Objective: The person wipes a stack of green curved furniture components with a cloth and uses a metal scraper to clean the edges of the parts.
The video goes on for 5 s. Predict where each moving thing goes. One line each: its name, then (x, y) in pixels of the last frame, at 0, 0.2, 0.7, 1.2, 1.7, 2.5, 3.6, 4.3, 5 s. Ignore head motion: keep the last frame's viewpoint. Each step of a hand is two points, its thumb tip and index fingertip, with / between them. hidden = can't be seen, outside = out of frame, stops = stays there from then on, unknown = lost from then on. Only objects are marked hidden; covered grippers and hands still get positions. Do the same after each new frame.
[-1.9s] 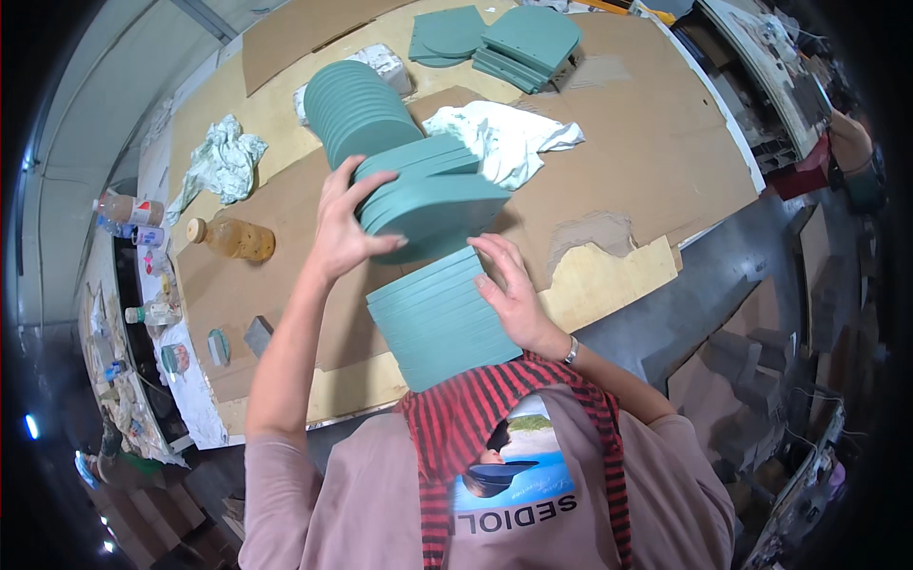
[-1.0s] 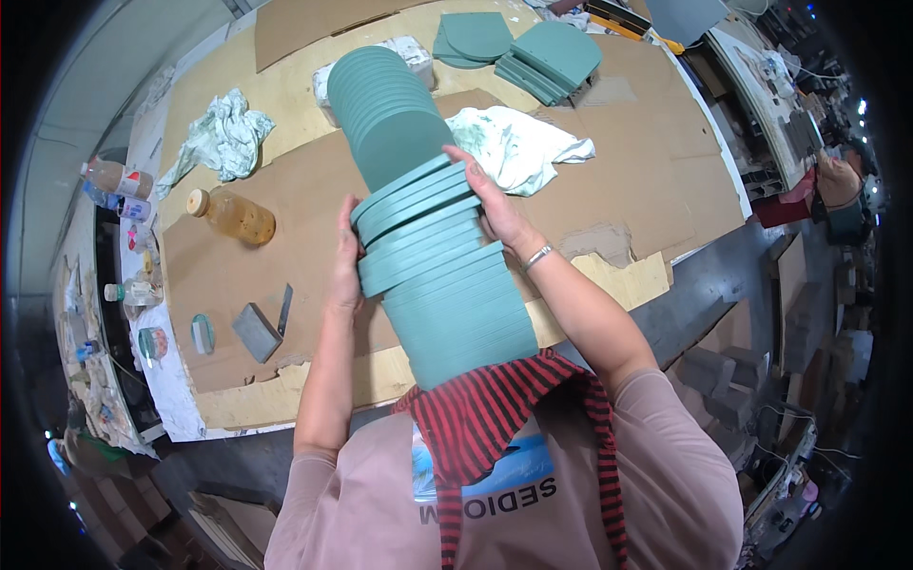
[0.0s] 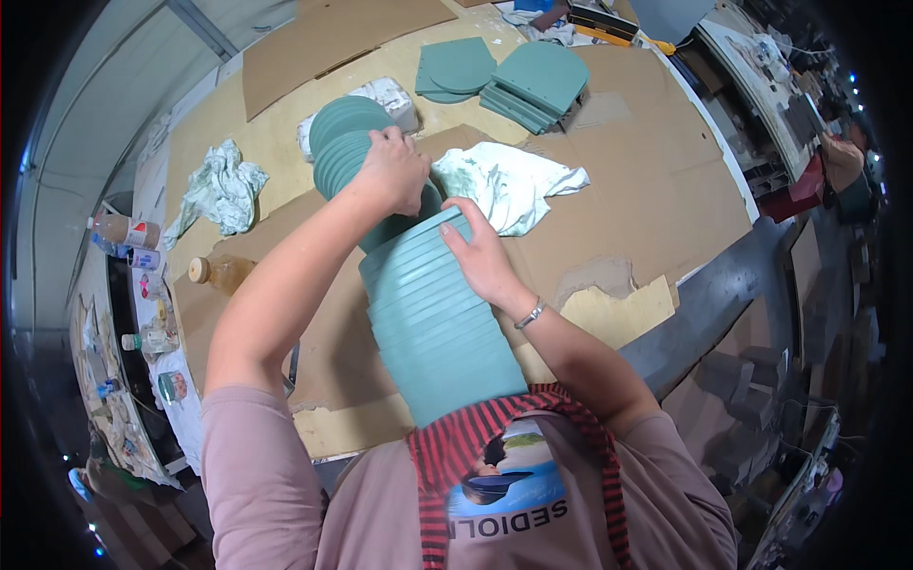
stack of green curved boards: (442, 316) (441, 319) (440, 315) (440, 316) (441, 313) (437, 292) (433, 280) (430, 263) (422, 238)
thick bunch of green curved boards: (359, 171) (347, 182) (368, 212) (388, 181) (389, 202) (390, 202) (396, 199) (396, 202) (396, 217)
small bunch of green curved boards: (349, 117) (349, 117) (349, 117) (349, 117) (349, 117) (349, 117) (343, 129) (375, 149) (368, 130)
left hand: (405, 203)/(411, 161) (407, 212)/(419, 170) (396, 210)/(404, 165) (377, 183)/(368, 132) (379, 243)/(354, 190) (363, 214)/(350, 163) (339, 144)/(314, 114) (346, 148)/(350, 154) (320, 177)/(320, 164)
right hand: (442, 226)/(445, 204) (442, 225)/(445, 203) (441, 223)/(445, 202) (444, 224)/(448, 201) (442, 163)/(443, 137) (424, 170)/(419, 144) (433, 165)/(432, 139) (435, 155)/(432, 129) (433, 114)/(429, 110)

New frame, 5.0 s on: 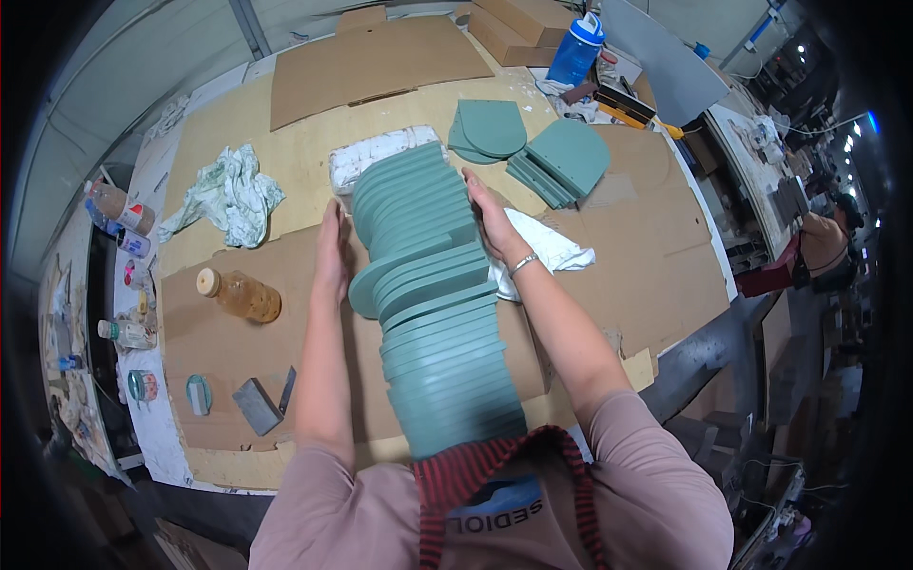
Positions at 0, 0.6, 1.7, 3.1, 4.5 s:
stack of green curved boards: (435, 292) (434, 297) (439, 310) (442, 315) (459, 295)
white cloth: (548, 248) (548, 248) (548, 248) (548, 248) (307, 307)
left hand: (345, 212)/(342, 197) (348, 231)/(374, 218) (370, 294)/(366, 275) (363, 323)/(380, 306) (311, 353)/(305, 315)
right hand: (470, 175)/(460, 167) (465, 171)/(438, 174) (483, 237)/(479, 219) (506, 263)/(492, 244) (383, 413)/(371, 350)

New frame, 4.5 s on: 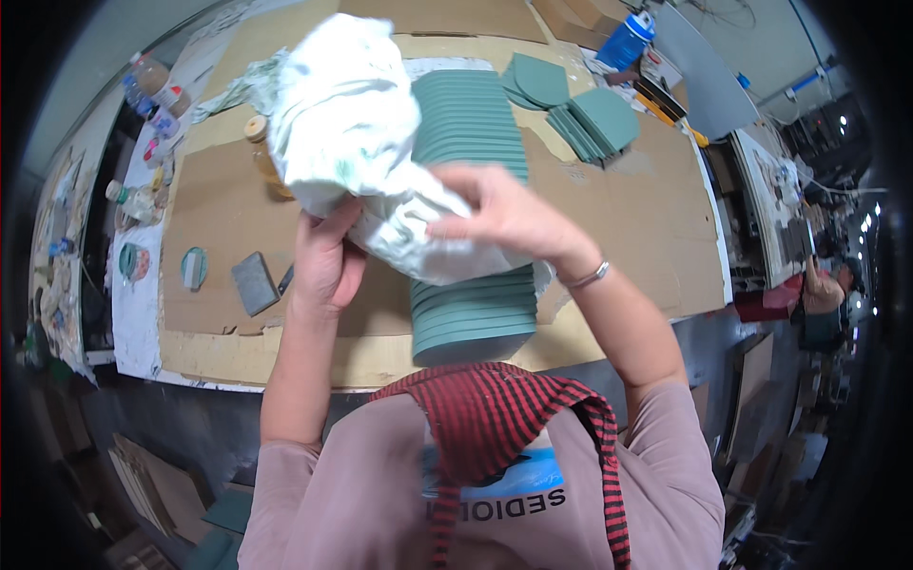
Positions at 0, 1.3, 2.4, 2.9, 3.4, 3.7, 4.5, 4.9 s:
stack of green curved boards: (472, 157) (472, 157) (472, 157) (472, 157) (472, 157) (472, 157) (443, 218) (440, 224)
white cloth: (364, 150) (333, 199) (325, 242) (325, 242) (309, 245) (312, 259) (395, 273) (400, 257)
plastic bottle of amber liquid: (267, 160) (267, 160) (324, 167) (332, 132) (302, 142) (282, 132) (284, 152) (284, 152)
left hand: (354, 191)/(356, 160) (254, 249)/(277, 213) (263, 221)/(277, 194) (268, 221)/(282, 193) (255, 241)/(269, 211) (262, 257)/(276, 231) (414, 265)/(415, 244) (417, 246)/(417, 220)
right hand: (428, 232)/(421, 189) (331, 55)/(330, 72) (352, 160)/(319, 145) (361, 127)/(342, 120) (328, 155)/(315, 122) (278, 150)/(280, 114) (494, 350)/(489, 258) (492, 352)/(488, 257)

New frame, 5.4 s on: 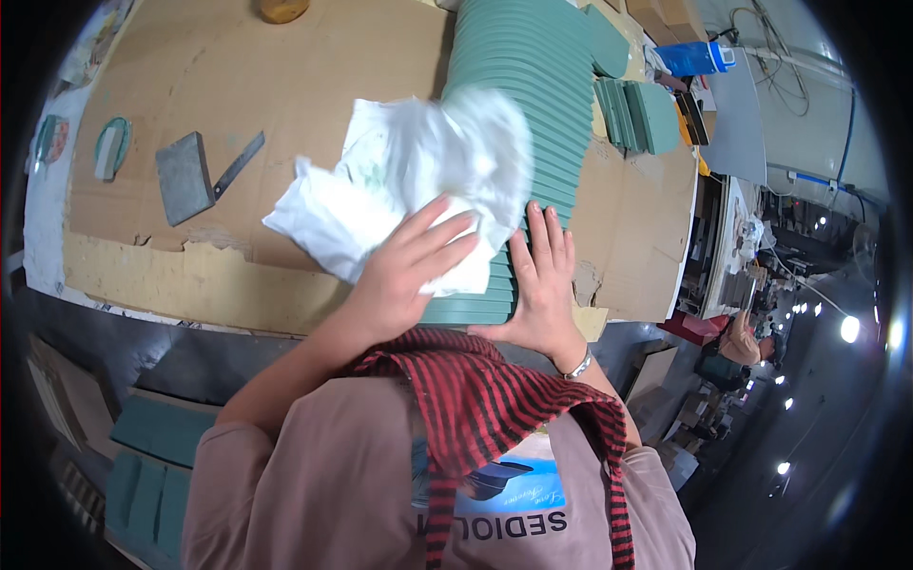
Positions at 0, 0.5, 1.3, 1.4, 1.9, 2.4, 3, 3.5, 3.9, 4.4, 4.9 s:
stack of green curved boards: (506, 185) (480, 190) (462, 223) (459, 228) (448, 249) (435, 286) (448, 290) (450, 281) (434, 284) (434, 291) (431, 291)
white cloth: (407, 185) (374, 189) (360, 172) (352, 172) (387, 180) (361, 206) (387, 213) (385, 200) (356, 197) stops
left hand: (418, 260)/(447, 218) (382, 259)/(415, 229) (364, 241)/(409, 217) (372, 237)/(416, 208) (428, 237)/(460, 213) (384, 270)/(405, 248) (426, 274)/(436, 255) (421, 267)/(434, 254) (424, 258)/(419, 215) (428, 245)/(429, 220) (429, 247)/(429, 223)

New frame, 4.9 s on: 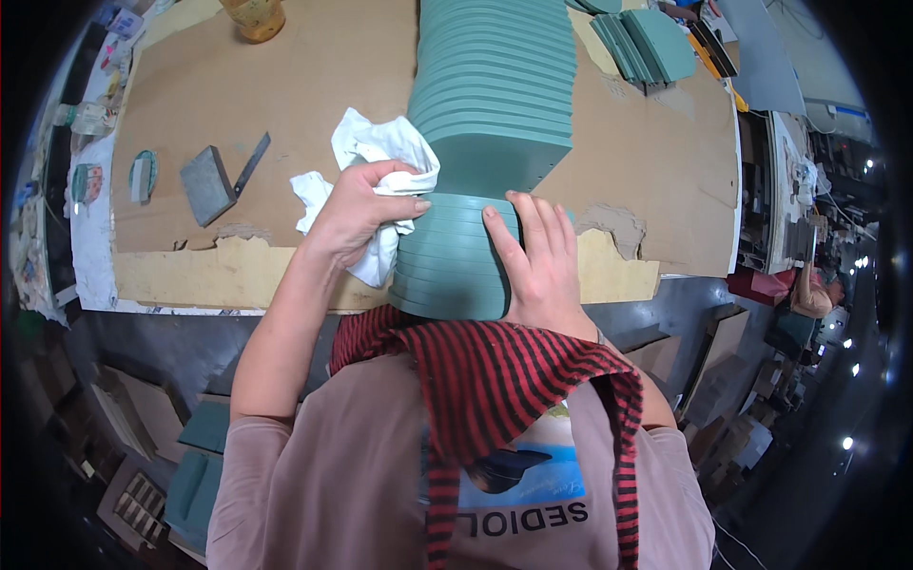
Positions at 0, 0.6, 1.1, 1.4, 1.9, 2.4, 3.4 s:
white cloth: (368, 171) (365, 178) (359, 182) (360, 176) (372, 177) (359, 184) (317, 144)
left hand: (429, 204)/(428, 182) (415, 197)/(422, 178) (422, 206)/(420, 177) (415, 183)/(414, 157) (433, 201)/(438, 176) (413, 220)/(418, 195) (254, 153)/(247, 149)
right hand: (481, 280)/(491, 206) (471, 286)/(492, 207) (488, 293)/(476, 199) (498, 292)/(479, 204) (482, 306)/(480, 213) (492, 298)/(481, 214) (480, 306)/(485, 215)

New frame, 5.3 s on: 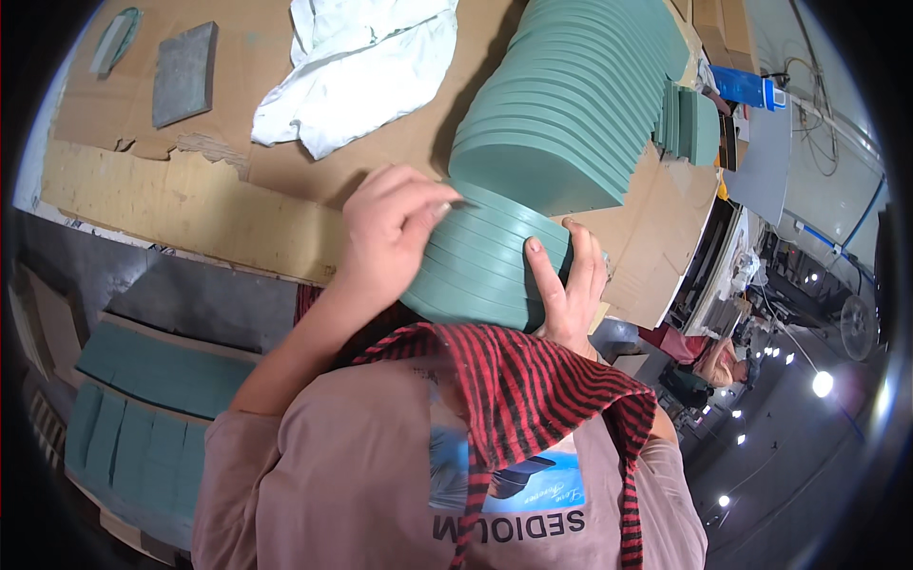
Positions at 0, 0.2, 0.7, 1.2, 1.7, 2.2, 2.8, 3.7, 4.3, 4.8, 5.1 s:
thin metal scraper blade: (454, 204) (448, 192) (479, 224) (481, 230) (481, 230) (478, 232) (481, 239) (439, 239) (473, 246) (472, 267) (472, 252)
left hand: (431, 197)/(443, 185) (431, 193)/(448, 179) (458, 219)/(486, 208) (474, 216)/(492, 207) (473, 218)/(493, 210) (467, 218)/(490, 210) (457, 220)/(487, 215) (425, 231)/(439, 218) (453, 243)/(481, 235) (450, 248)/(479, 243) (450, 242)/(479, 234)

